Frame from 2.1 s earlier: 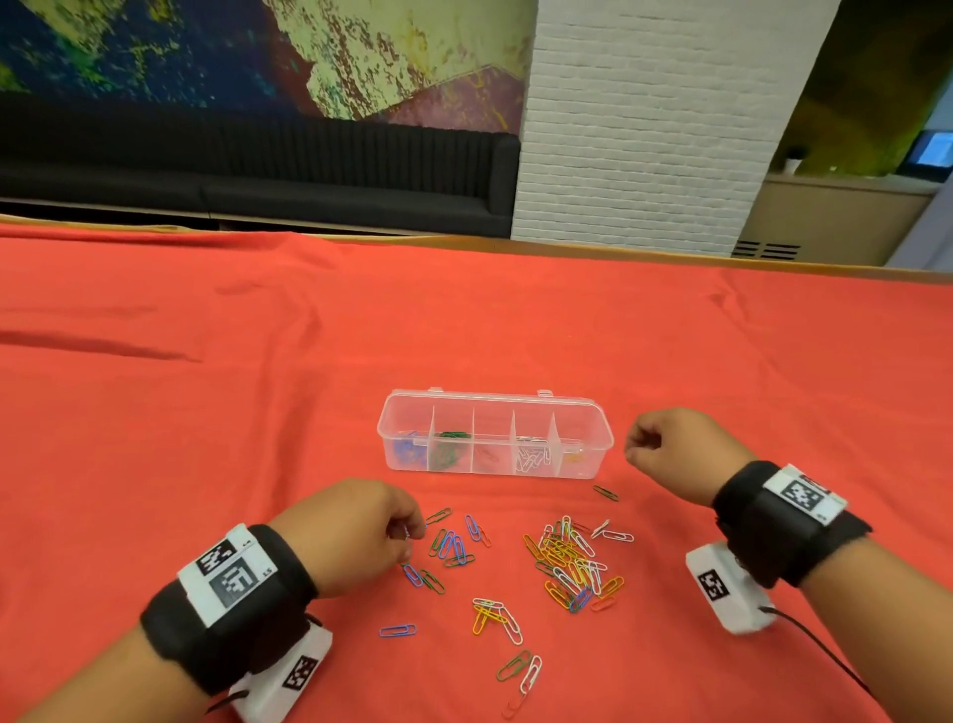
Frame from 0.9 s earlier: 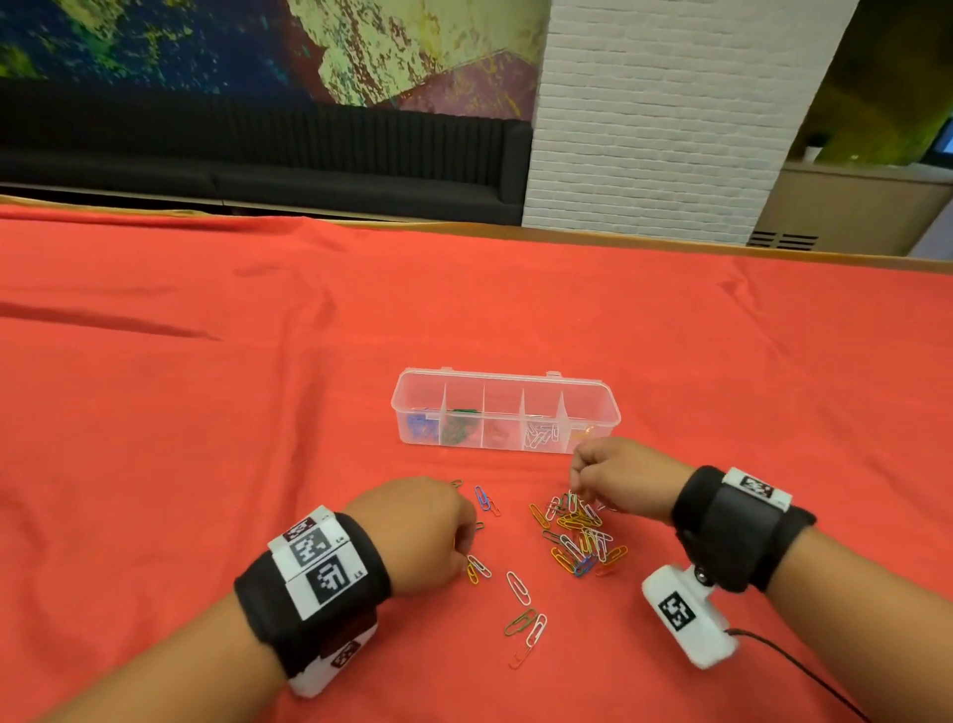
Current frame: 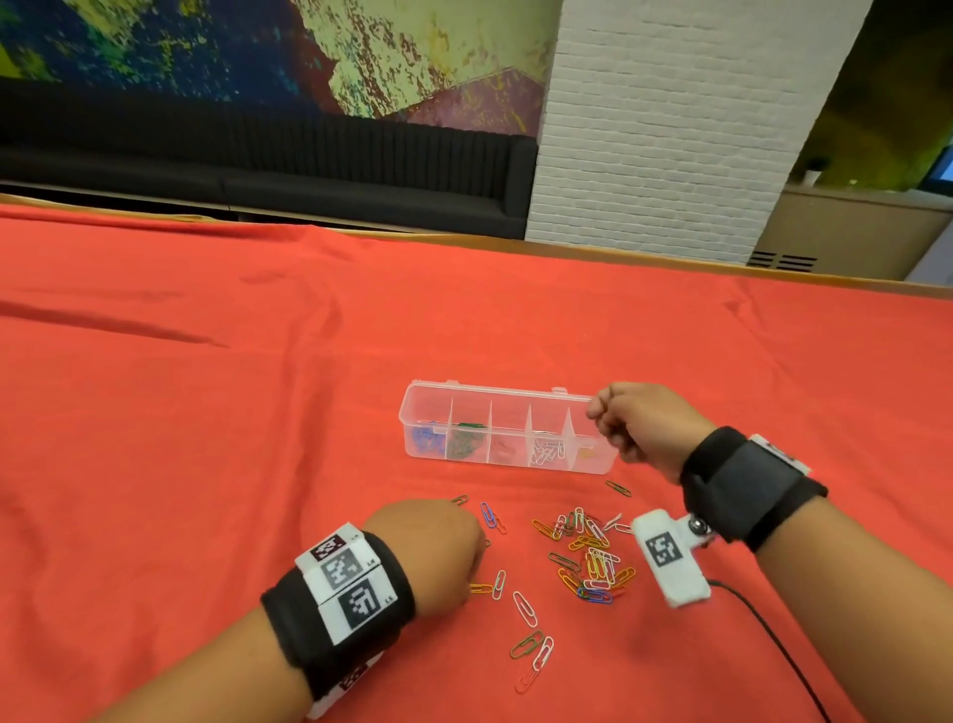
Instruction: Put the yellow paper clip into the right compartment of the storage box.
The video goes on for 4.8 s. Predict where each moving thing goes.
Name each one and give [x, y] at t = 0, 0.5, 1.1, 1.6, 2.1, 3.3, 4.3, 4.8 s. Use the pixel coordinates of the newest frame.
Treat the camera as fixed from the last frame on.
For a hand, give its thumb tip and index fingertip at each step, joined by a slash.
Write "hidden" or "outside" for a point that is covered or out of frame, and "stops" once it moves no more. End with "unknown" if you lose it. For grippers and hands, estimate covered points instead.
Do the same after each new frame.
yellow paper clip: [479, 589] [473, 496] [459, 485] hidden hidden hidden hidden hidden
yellow paper clip: [543, 529] [543, 529] [543, 529] [543, 529] [549, 531] [529, 488] hidden hidden
left hand: [458, 576]/[456, 568] [460, 507]/[460, 515] [459, 476]/[472, 477] [594, 409]/[580, 408] [547, 536]/[541, 519] [505, 493]/[537, 482] [508, 443]/[516, 449] [442, 482]/[454, 411]
right hand: [616, 421]/[593, 417] [569, 443]/[560, 442] [608, 410]/[598, 413] [638, 547]/[635, 543] [634, 548]/[641, 542] [619, 401]/[604, 392] [602, 410]/[593, 411] [625, 446]/[607, 437]

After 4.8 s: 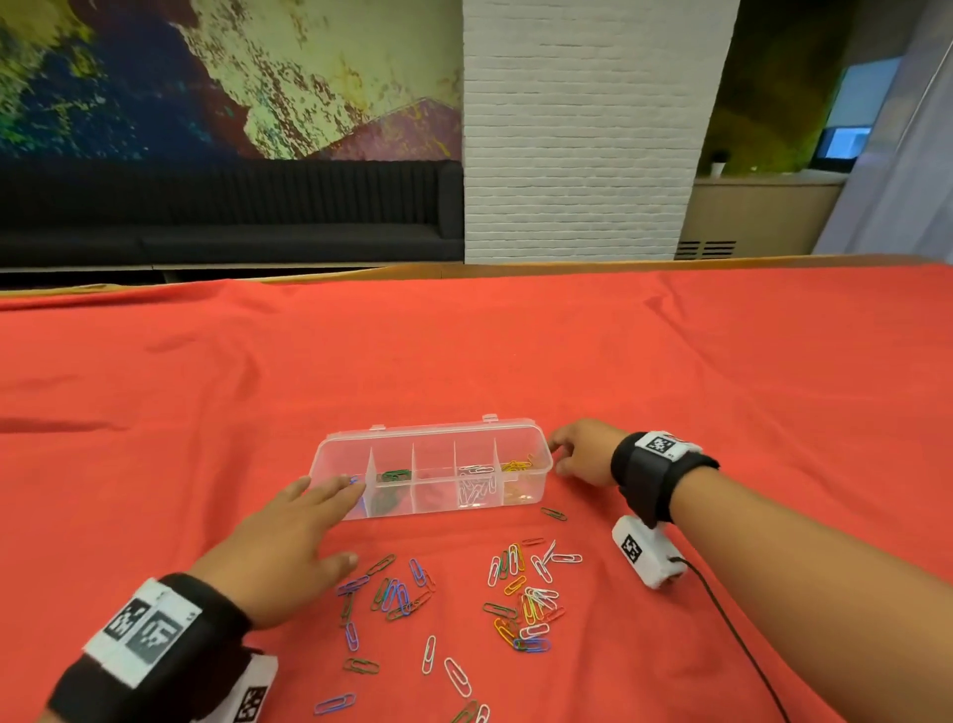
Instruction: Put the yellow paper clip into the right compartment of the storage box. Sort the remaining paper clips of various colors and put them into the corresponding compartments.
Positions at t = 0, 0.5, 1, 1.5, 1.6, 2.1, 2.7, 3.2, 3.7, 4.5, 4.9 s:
large green paper clip: [466, 713] [466, 713] [466, 713] [466, 713] [466, 713] [466, 713] [466, 713] [466, 713] [466, 713] [466, 713] [428, 599]
green paper clip: [554, 513] [554, 513] hidden hidden hidden hidden [377, 487] hidden hidden hidden hidden
left hand: [360, 551]/[367, 469] [362, 552]/[367, 477] [331, 568]/[351, 550] [326, 592]/[313, 584] [329, 603]/[314, 595] [309, 609]/[320, 601] [276, 478]/[289, 476] [369, 485]/[371, 485] [367, 601]/[359, 586] [338, 597]/[344, 590] [364, 671]/[373, 658]
right hand: [558, 468]/[540, 462] [553, 425]/[552, 428] [557, 521]/[535, 512] [497, 544]/[487, 559] [437, 564]/[436, 579] [385, 521]/[379, 523] [412, 487]/[396, 494] [413, 609]/[402, 590] [418, 608]/[402, 615] [381, 486]/[375, 474] outside

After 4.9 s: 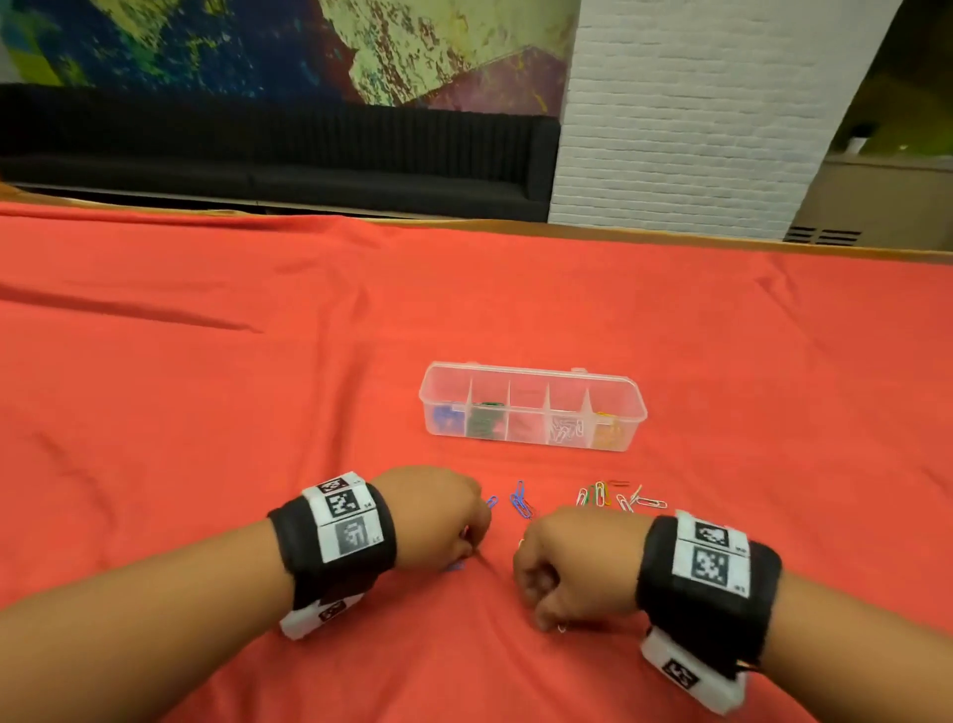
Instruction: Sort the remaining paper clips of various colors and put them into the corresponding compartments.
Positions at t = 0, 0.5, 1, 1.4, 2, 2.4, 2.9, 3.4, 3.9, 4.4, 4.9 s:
large green paper clip: [524, 507] [500, 404] hidden hidden hidden hidden hidden hidden hidden hidden hidden
blue paper clip: [456, 523] [456, 523] [456, 523] [456, 523] [456, 523] [456, 523] [456, 523] [456, 523] [456, 523] [464, 531] [465, 565]
blue paper clip: [451, 483] [451, 483] [451, 483] [440, 465] [423, 438] [413, 414] [401, 403] [444, 378] hidden hidden hidden
left hand: [469, 548]/[474, 542] [492, 384]/[486, 390] [455, 452]/[456, 440] [455, 478]/[468, 470] [425, 435]/[433, 429] [414, 408]/[419, 402] [395, 401]/[402, 395] [438, 370]/[445, 375] [464, 448]/[473, 441] [463, 529]/[462, 521] [463, 555]/[478, 550]
right hand: [541, 620]/[534, 599] [518, 416]/[517, 410] [513, 440]/[513, 438] [525, 495]/[519, 489] [481, 509]/[482, 501] [457, 364]/[457, 369] [475, 358]/[458, 349] [528, 478]/[517, 477] [520, 494]/[520, 494] [523, 496]/[520, 493] [527, 477]/[521, 476]

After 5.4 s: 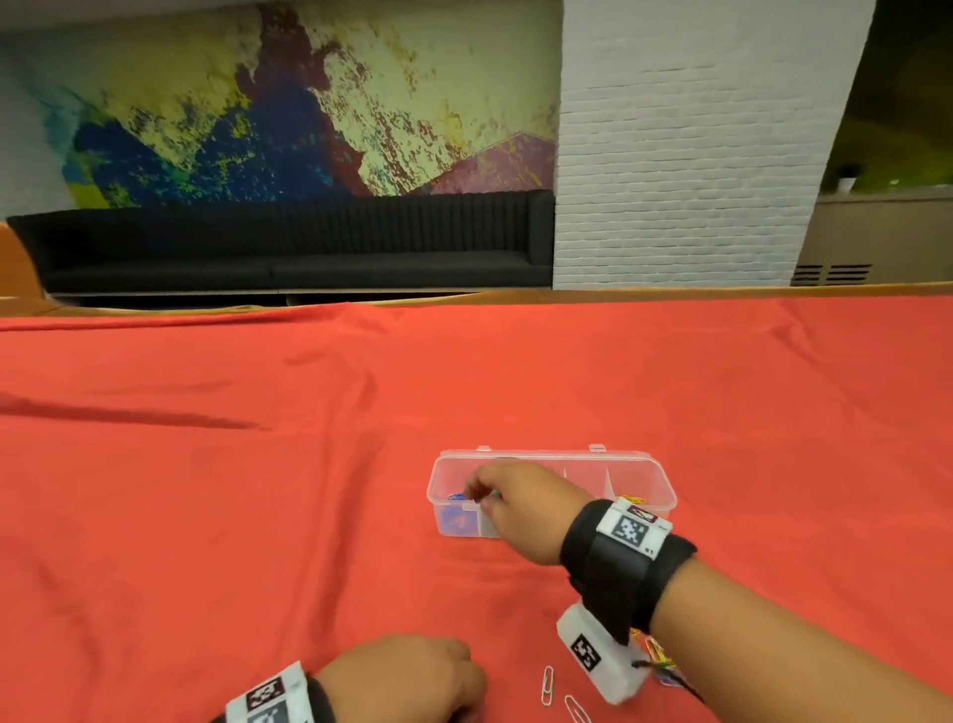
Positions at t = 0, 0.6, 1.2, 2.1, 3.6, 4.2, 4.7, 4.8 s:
blue paper clip: [465, 581] [449, 469] hidden hidden hidden hidden hidden hidden
small white paper clip: [546, 686] [546, 686] [546, 686] [546, 686] [548, 661] [546, 496] hidden hidden
white paper clip: hidden hidden hidden [687, 607] hidden [593, 503] hidden hidden
left hand: [454, 707]/[457, 711] [439, 475]/[440, 467] [552, 624]/[581, 614] [579, 516]/[597, 508] [549, 659]/[545, 651] [543, 494]/[536, 501] [609, 491]/[606, 446] [606, 486]/[608, 446]
right hand: [491, 498]/[465, 497] [607, 613]/[588, 605] [721, 617]/[704, 621] [717, 613]/[690, 605] [688, 591]/[693, 604] [629, 502]/[604, 504] [679, 612]/[647, 605] [677, 614]/[656, 609]

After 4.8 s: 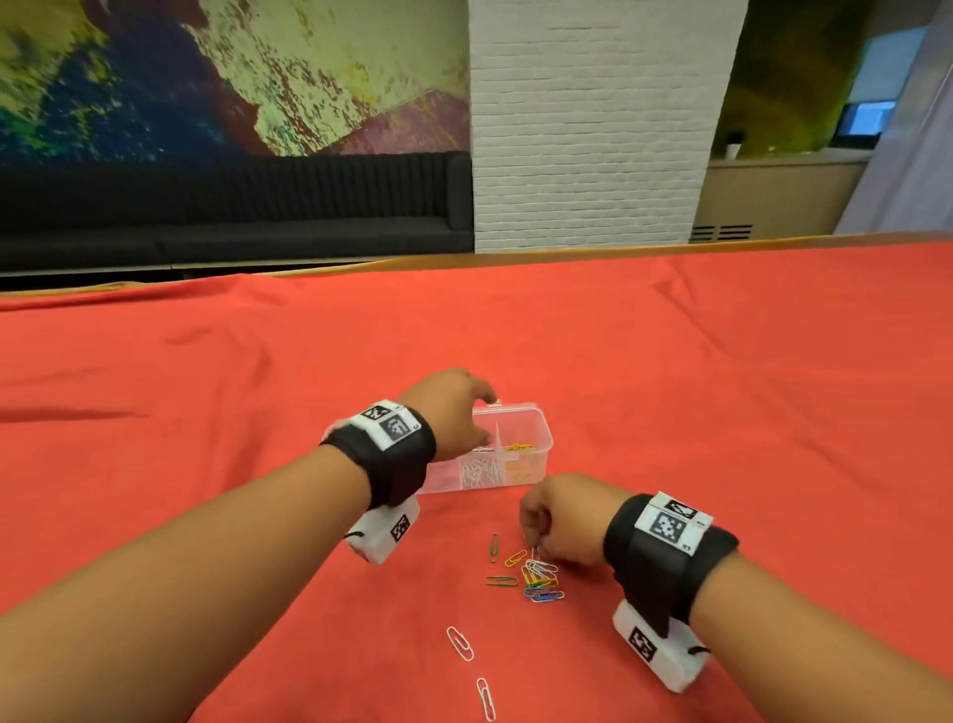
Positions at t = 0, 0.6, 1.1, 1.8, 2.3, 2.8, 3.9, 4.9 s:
left hand: [490, 437]/[493, 400] [539, 561]/[520, 540] [485, 553]/[513, 519] [487, 572]/[535, 574] [478, 573]/[504, 584] [491, 564]/[507, 558] [444, 463]/[461, 460] [442, 573]/[444, 570]
right hand: [549, 542]/[532, 541] [541, 544]/[518, 528] [556, 545]/[540, 527] [553, 541]/[534, 549] [516, 483]/[510, 480] [515, 492]/[516, 490] [571, 542]/[556, 531] [558, 543]/[552, 550]

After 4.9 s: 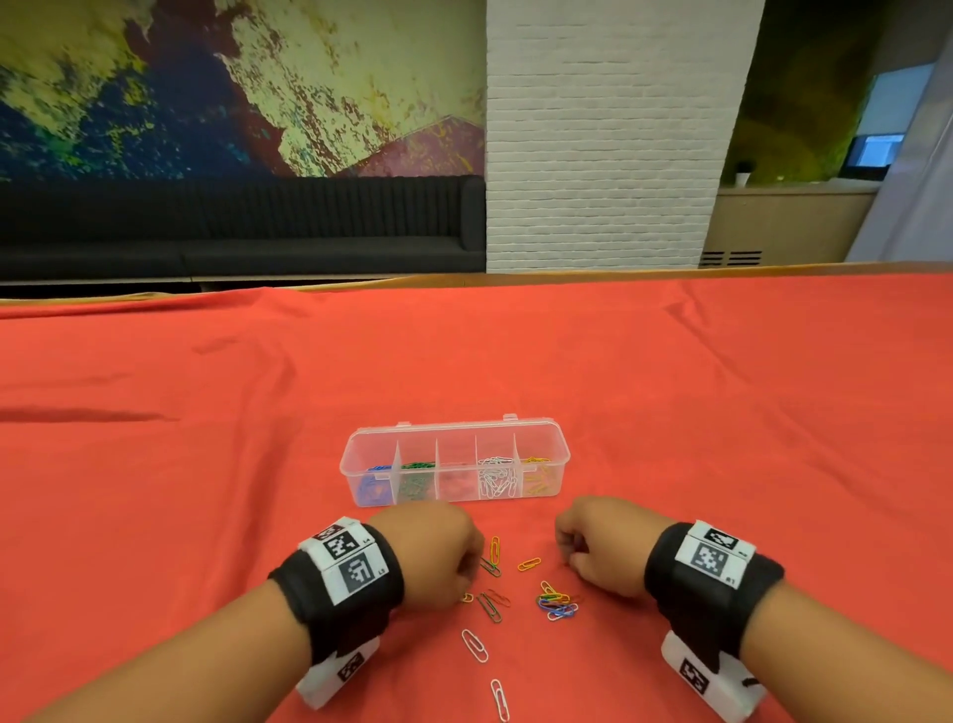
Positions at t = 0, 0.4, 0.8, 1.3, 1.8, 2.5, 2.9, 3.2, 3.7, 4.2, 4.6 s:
white paper clip linked with a red one: [499, 699] [499, 699] [499, 699] [499, 699] [499, 699] [441, 528] [467, 534] [483, 530] [483, 539] stops
left hand: [462, 576]/[464, 574] [492, 597]/[491, 594] [449, 570]/[470, 566] [467, 656]/[479, 673] [484, 697]/[458, 691] [434, 526]/[430, 541] [447, 535]/[438, 540] [446, 526]/[437, 528] [444, 524]/[439, 528] [461, 559]/[461, 561] [469, 558]/[462, 567]
right hand: [575, 553]/[569, 559] [591, 559]/[583, 582] [585, 586]/[589, 591] [563, 563]/[542, 536] [531, 481]/[517, 472] [458, 543]/[434, 517] [468, 550]/[459, 522] [495, 547]/[474, 514] [500, 555]/[484, 526] [496, 532]/[474, 508] [487, 529]/[477, 518]

